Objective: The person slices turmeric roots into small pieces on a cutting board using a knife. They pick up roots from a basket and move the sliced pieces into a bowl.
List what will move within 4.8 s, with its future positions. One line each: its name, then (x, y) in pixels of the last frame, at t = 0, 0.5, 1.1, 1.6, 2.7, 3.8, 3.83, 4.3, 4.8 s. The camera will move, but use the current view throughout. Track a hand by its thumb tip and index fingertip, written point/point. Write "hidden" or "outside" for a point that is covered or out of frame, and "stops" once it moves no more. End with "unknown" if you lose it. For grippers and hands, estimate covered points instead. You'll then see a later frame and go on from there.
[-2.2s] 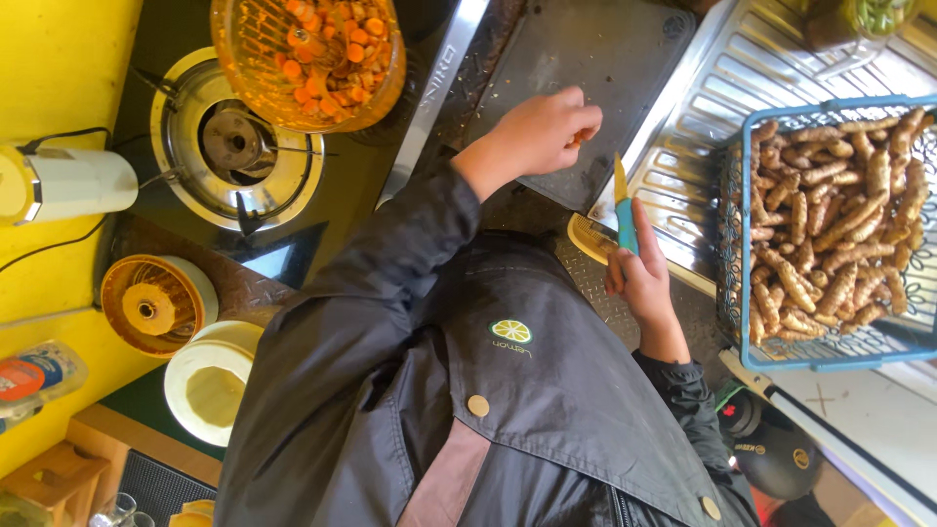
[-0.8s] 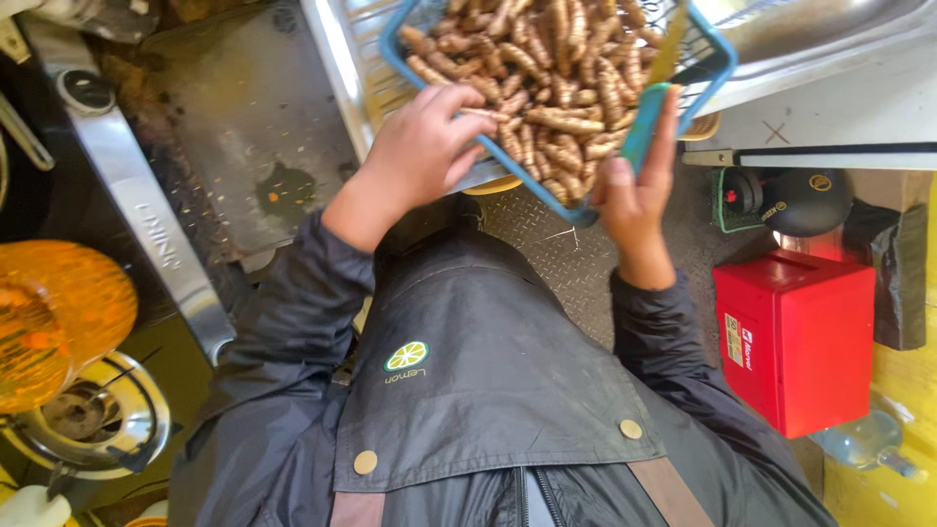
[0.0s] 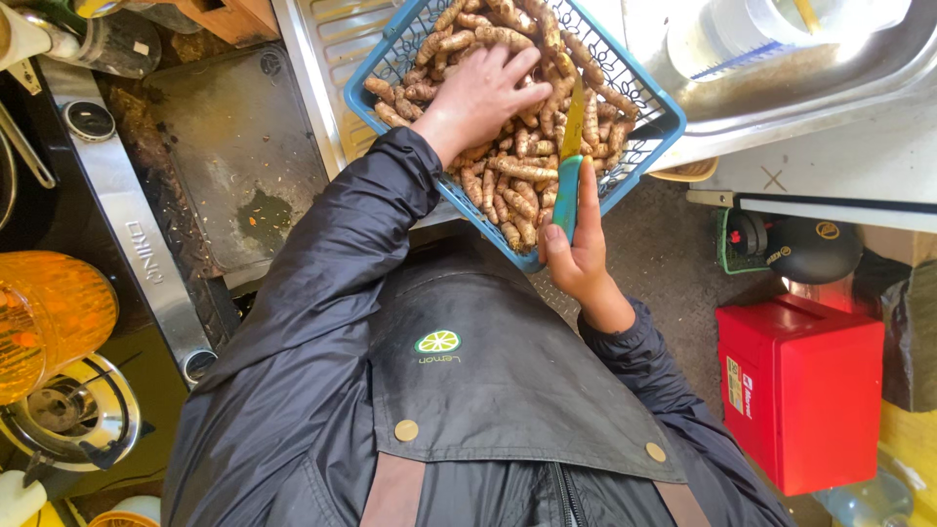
knife with teal handle: (570, 161) (567, 159) (575, 153) (608, 143) (635, 135) (625, 124) (613, 129) (378, 215) (377, 208)
blue plastic basket of turmeric roots: (512, 114) (518, 115) (523, 111) (520, 117) (544, 101) (543, 89) (542, 89) (531, 112) (531, 112)
small turmeric root: hidden hidden hidden hidden hidden (299, 187) (301, 192) (326, 202) (339, 200)
left hand: (501, 93)/(545, 79) (515, 103)/(556, 88) (521, 110)/(544, 96) (519, 181)/(533, 140) (473, 131)/(464, 94) (319, 194)/(293, 176) (320, 198)/(295, 183) (328, 225)/(326, 197) (344, 216)/(344, 191)
right hand: (554, 226)/(592, 163) (557, 226)/(588, 159) (565, 219)/(597, 154) (588, 210)/(630, 140) (613, 204)/(660, 138) (610, 197)/(640, 126) (603, 202)/(627, 130) (415, 248)/(374, 202) (410, 255)/(378, 204)

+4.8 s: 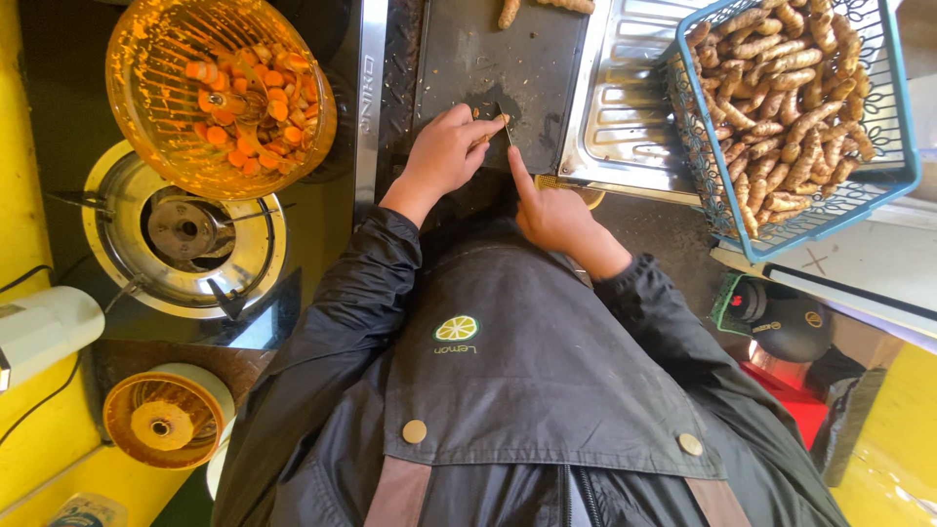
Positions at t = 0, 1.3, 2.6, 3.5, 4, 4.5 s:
knife with teal handle: (514, 151) (501, 150) (497, 152) (489, 139) (498, 150) (499, 141)
small turmeric root: (490, 126) (487, 131) (479, 136) stops
left hand: (485, 144)/(502, 119) (486, 145)/(490, 131) (484, 142)/(481, 134) stops
right hand: (521, 209)/(520, 147) (519, 213)/(513, 151) (517, 216)/(508, 157) (507, 202)/(498, 141) (522, 209)/(507, 153) (517, 199)/(507, 136)

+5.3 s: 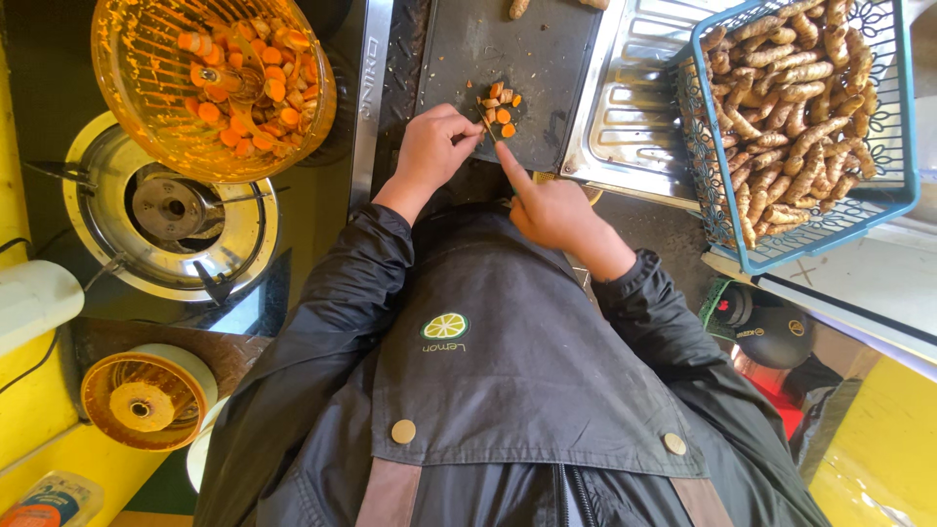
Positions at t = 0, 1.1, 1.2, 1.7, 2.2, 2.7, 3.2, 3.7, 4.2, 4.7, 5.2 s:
knife with teal handle: (496, 143) (490, 139) (502, 136) (537, 116) (543, 96) (545, 93) (543, 100) (539, 98) (542, 96) stops
left hand: (480, 135)/(476, 131) (474, 133)/(470, 124) (478, 136)/(472, 118) (487, 124)/(495, 110) (502, 120)/(509, 103) (315, 130)/(309, 110) (456, 164)/(453, 126) (495, 109)/(502, 94) (385, 122)/(382, 93) (492, 168)/(499, 109) (509, 117)/(520, 100)
right hand: (518, 202)/(506, 142) (512, 190)/(500, 124) (532, 190)/(511, 129) (553, 169)/(547, 105) (557, 150)/(555, 84) (559, 144)/(556, 79) (553, 151)/(558, 85) stops

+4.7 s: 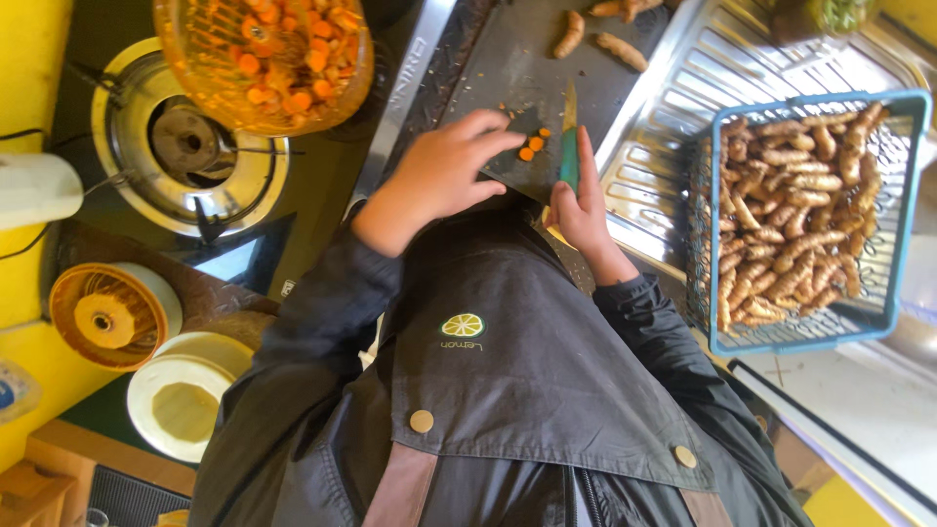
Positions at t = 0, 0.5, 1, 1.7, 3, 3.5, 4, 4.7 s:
knife with teal handle: (568, 136) (573, 133) (576, 129) (572, 133) (519, 165) (518, 163) (520, 172) (512, 169)
curved turmeric root: (571, 34) (571, 34) (571, 34) (571, 34) (498, 139) (501, 145) (503, 145) (496, 150)
handful of turmeric slices: (534, 143) (541, 132) (541, 126) hidden hidden hidden hidden hidden
left hand: (499, 189)/(519, 136) (533, 146)/(547, 134) (530, 138)/(545, 129) unknown
right hand: (563, 188)/(586, 130) (565, 189)/(590, 130) (574, 185)/(591, 125) (568, 186)/(587, 126) (524, 224)/(533, 163) (518, 225)/(525, 163) (527, 240)/(529, 181) (521, 237)/(522, 176)

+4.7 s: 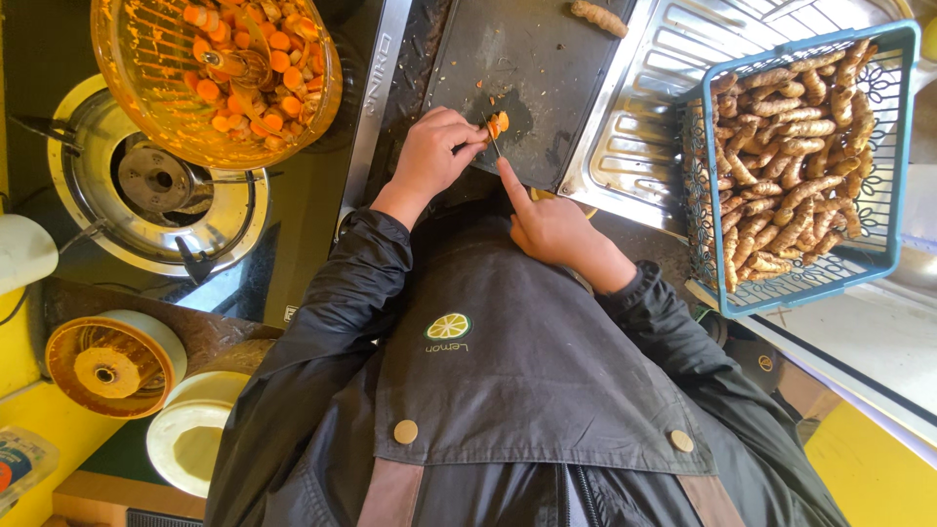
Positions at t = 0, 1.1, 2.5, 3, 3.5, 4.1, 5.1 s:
knife with teal handle: (498, 152) (499, 138) (520, 151) (552, 144) (547, 156) (568, 151) (555, 137)
handful of turmeric slices: (499, 123) (499, 123) (499, 123) (513, 133) (518, 129) (522, 122) hidden
left hand: (483, 146)/(481, 136) (479, 145)/(478, 136) (484, 147)/(482, 112) (508, 148)/(510, 116) (516, 147)/(508, 114) (514, 132)/(504, 119) (230, 29)/(198, 33)
right hand: (516, 220)/(509, 159) (518, 206)/(512, 142) (546, 205)/(529, 141) (581, 168)/(551, 133) (574, 182)/(543, 167) (594, 184)/(568, 173) (583, 167)/(554, 157)

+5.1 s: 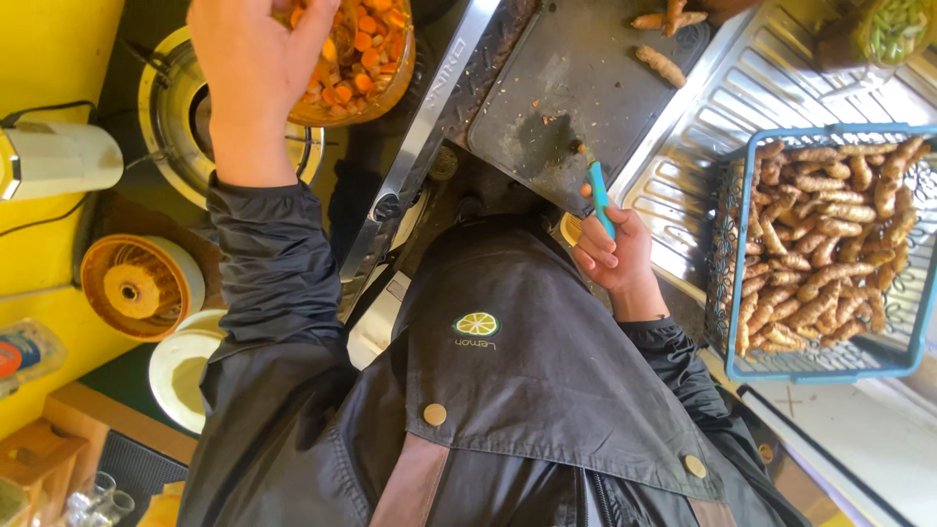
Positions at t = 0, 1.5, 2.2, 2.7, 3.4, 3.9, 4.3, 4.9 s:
knife with teal handle: (594, 173) (596, 153) (615, 163) (590, 160) (539, 179) (540, 177) (539, 150) (528, 145)
thick straight turmeric root: (660, 66) (660, 66) (654, 68) (565, 128) (527, 143) (525, 148) (519, 147) (516, 146)
left hand: (323, 5)/(295, 3) (402, 119)/(395, 71) (625, 93)/(660, 68) (550, 129)/(568, 111) (523, 158)/(538, 143) (528, 160)/(535, 148) (525, 158)/(527, 149) (516, 161)/(523, 148)
right hand: (615, 207)/(589, 191) (588, 202)/(579, 177) (586, 208)/(598, 181) (574, 213)/(601, 166) (533, 239)/(547, 185) (530, 241)/(549, 185) (529, 218)/(551, 157) (527, 219)/(541, 155)

